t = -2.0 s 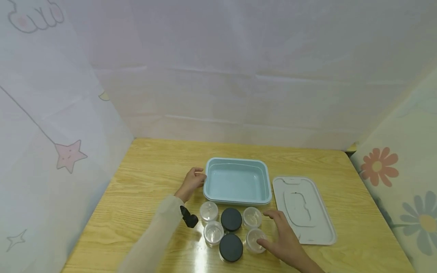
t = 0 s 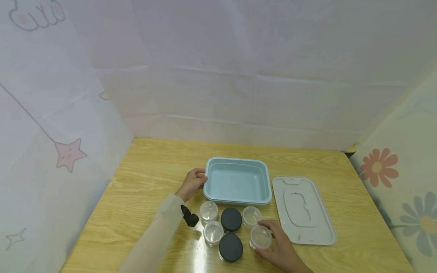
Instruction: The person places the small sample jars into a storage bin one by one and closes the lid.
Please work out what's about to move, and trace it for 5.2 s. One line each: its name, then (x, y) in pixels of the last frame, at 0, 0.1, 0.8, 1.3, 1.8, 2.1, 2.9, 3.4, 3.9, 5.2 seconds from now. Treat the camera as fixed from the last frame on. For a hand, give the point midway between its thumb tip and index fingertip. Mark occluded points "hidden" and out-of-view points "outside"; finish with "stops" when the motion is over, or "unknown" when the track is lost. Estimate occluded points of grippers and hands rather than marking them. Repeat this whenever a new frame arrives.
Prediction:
small clear plastic jar: (261, 238) (261, 237) (268, 218) (262, 201) (253, 186) (249, 182) (232, 168) (225, 170) (221, 172) (220, 176)
right hand: (261, 238) (262, 237) (268, 218) (263, 200) (255, 185) (249, 180) (234, 166) (226, 168) (224, 171) (233, 174)

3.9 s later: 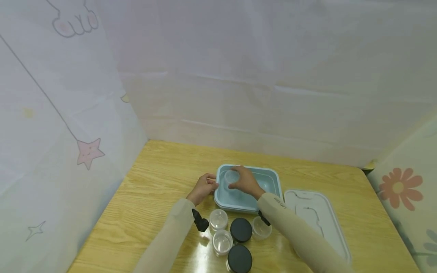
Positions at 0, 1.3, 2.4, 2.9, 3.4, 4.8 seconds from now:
right hand: (234, 178) (244, 182) (262, 211) (269, 225) (270, 228) (263, 233)

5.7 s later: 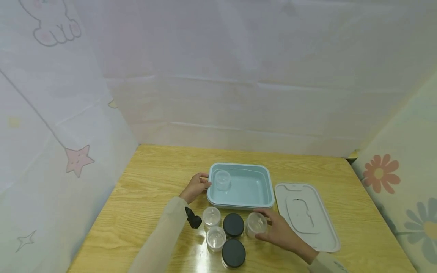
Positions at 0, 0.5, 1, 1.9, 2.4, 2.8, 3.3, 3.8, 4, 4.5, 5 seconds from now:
small clear plastic jar: (257, 224) (262, 215) (262, 206) (256, 188) (248, 189) (241, 191) (234, 192) (229, 193) (228, 193) (223, 193) (221, 194)
right hand: (258, 224) (264, 214) (265, 205) (260, 187) (251, 188) (243, 190) (236, 192) (231, 193) (229, 193) (224, 193) (223, 193)

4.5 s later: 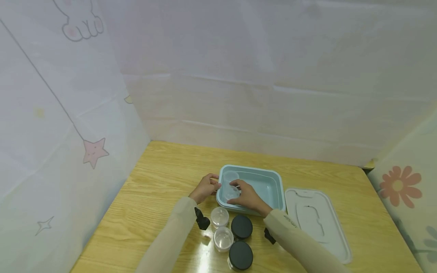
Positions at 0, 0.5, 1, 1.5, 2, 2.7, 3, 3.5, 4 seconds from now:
right hand: (233, 194) (231, 195) (236, 194) (243, 192) (252, 200) (254, 220) (252, 224) (247, 224) (245, 227)

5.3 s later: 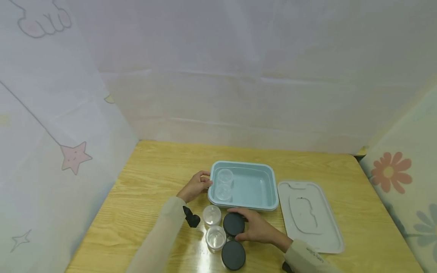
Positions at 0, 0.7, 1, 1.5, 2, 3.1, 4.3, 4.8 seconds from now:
black round jar: (234, 224) (236, 222) (240, 218) (244, 207) (246, 195) (250, 179) (242, 178) (242, 178)
right hand: (235, 227) (238, 223) (241, 217) (245, 205) (249, 194) (251, 177) (245, 175) (248, 175)

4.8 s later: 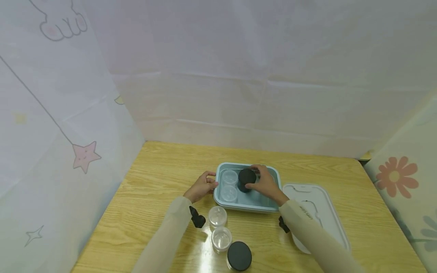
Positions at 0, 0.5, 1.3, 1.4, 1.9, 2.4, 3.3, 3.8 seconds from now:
right hand: (253, 176) (256, 184) (250, 212) (249, 216) (243, 238) (240, 250) (237, 260) (239, 256)

